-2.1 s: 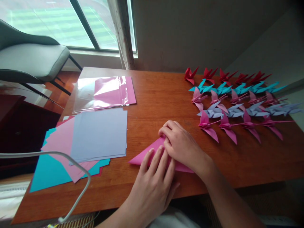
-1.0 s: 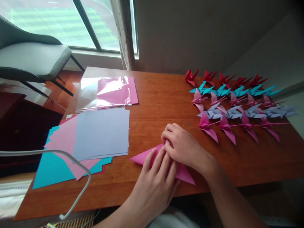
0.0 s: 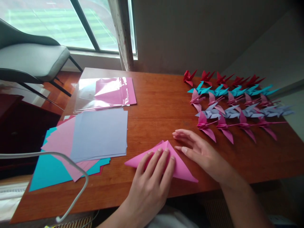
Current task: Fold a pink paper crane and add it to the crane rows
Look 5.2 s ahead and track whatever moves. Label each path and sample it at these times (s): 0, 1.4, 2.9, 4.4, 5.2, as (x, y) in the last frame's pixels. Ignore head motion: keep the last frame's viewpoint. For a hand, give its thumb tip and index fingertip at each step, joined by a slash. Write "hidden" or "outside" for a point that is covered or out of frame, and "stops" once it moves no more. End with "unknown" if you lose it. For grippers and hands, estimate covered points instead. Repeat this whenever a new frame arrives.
bright pink origami sheet: (163, 160) (168, 164) (171, 164) (171, 175) (170, 172)
left hand: (166, 175)/(174, 159) (169, 179)/(178, 165) (163, 168)/(169, 156) (167, 160)/(167, 168) (164, 157)/(163, 163)
right hand: (180, 147)/(176, 133) (170, 149)/(165, 142) (171, 146)/(169, 147) (171, 153)/(170, 156) (174, 152)/(173, 156)

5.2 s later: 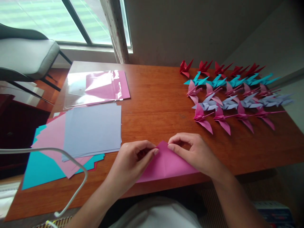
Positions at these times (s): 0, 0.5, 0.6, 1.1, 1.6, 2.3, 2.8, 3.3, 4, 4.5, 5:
bright pink origami sheet: (165, 166) (165, 161) (165, 159) (161, 149) (162, 149) (160, 147) (161, 147) (161, 147) (161, 147) (164, 146) (165, 147)
left hand: (158, 151)/(157, 157) (157, 149)/(157, 153) (156, 146)/(156, 149) (152, 137)/(153, 139) (153, 136)/(153, 139) (153, 136)/(153, 132) (156, 138)/(161, 137) (155, 149)/(163, 141) (162, 160)/(166, 143) (159, 158)/(162, 142) (159, 158)/(163, 142)
right hand: (168, 145)/(168, 149) (170, 145)/(170, 149) (169, 143)/(169, 147) (165, 135)/(165, 139) (165, 134)/(165, 138) (165, 134)/(166, 136) (164, 133)/(162, 138) (165, 146)/(158, 135) (166, 155)/(161, 137) (188, 154)/(181, 138) (197, 152)/(186, 140)

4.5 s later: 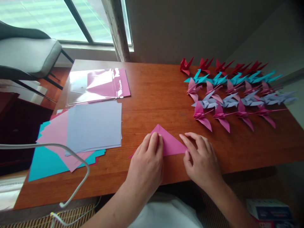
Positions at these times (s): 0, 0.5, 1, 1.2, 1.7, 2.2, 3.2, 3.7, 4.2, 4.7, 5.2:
bright pink origami sheet: (163, 143) (164, 144) (163, 144) (161, 144) (158, 145) (158, 143) (156, 143) (150, 146) (155, 152) (164, 157) (165, 150)
left hand: (158, 154)/(162, 138) (159, 154)/(162, 138) (159, 155)/(161, 139) (152, 155)/(159, 139) (129, 168)/(144, 147) (173, 190)/(169, 155) (160, 188)/(158, 159) (153, 191)/(154, 162) (146, 172)/(147, 149) (151, 152)/(147, 155) (147, 144)/(145, 144)
right hand: (187, 151)/(180, 135) (195, 149)/(185, 137) (168, 145)/(164, 137) (168, 145)/(165, 137) (168, 145)/(165, 137) (185, 145)/(180, 135) (176, 145)/(174, 135) (170, 147)/(167, 137) (175, 153)/(172, 156) (221, 160)/(193, 138) (185, 149)/(181, 142)

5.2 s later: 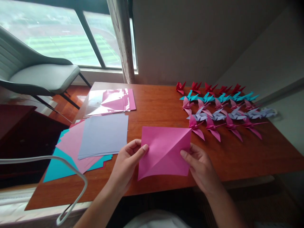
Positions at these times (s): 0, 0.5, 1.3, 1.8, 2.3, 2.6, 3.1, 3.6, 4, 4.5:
bright pink origami sheet: (165, 153) (165, 157) (159, 142) (161, 153) (161, 163) (159, 162) (160, 163) (163, 157) (162, 161) (168, 150)
left hand: (151, 146)/(148, 148) (151, 148)/(152, 144) (157, 147)/(157, 143) (161, 149)/(160, 146) (160, 154)/(156, 140) (154, 146)/(151, 146) (146, 140)/(148, 141) (153, 149)/(156, 145) (156, 153)/(155, 142) (156, 150)/(156, 147)
right hand: (182, 152)/(178, 147) (181, 150)/(177, 147) (171, 161)/(178, 138) (167, 160)/(163, 144) (167, 160)/(162, 165) (171, 159)/(167, 166) (180, 160)/(179, 170) (184, 154)/(181, 165) (186, 153)/(176, 161) (185, 149)/(178, 151)

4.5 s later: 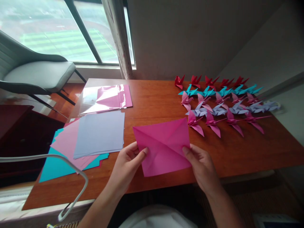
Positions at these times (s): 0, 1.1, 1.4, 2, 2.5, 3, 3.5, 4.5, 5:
bright pink origami sheet: (164, 148) (168, 151) (166, 160) (163, 160) (156, 147) (157, 147) (159, 147) (161, 149) (161, 149)
left hand: (151, 149)/(152, 145) (149, 149)/(151, 143) (147, 156)/(151, 151) (138, 162)/(146, 160) (144, 145)/(137, 130) (145, 145)/(144, 143) (143, 145)/(141, 144) stops
right hand: (182, 147)/(176, 148) (186, 151)/(182, 142) (184, 156)/(179, 150) (182, 159)/(176, 157) (173, 159)/(170, 159) (175, 139)/(176, 135) (180, 139)/(179, 136) (180, 139)/(180, 139) (182, 139)/(180, 139)

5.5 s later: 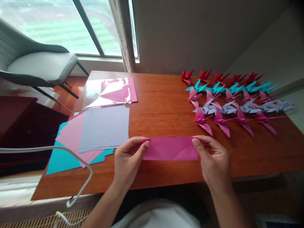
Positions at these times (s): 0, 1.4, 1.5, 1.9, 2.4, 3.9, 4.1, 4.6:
bright pink origami sheet: (170, 148) (173, 150) (173, 151) (169, 151) (168, 155) (163, 143) stops
left hand: (150, 142)/(148, 142) (152, 143)/(150, 144) (152, 143)/(150, 143) (149, 143)/(147, 144) (146, 146)/(141, 143) (148, 135)/(148, 136) (149, 136)/(154, 135) (157, 138)/(158, 143)
right hand: (192, 141)/(192, 139) (194, 142)/(196, 138) (194, 142)/(196, 139) (192, 144)/(192, 143) (192, 145)/(191, 147) (179, 134)/(181, 135) (179, 133)/(176, 136) (168, 137)/(169, 138)

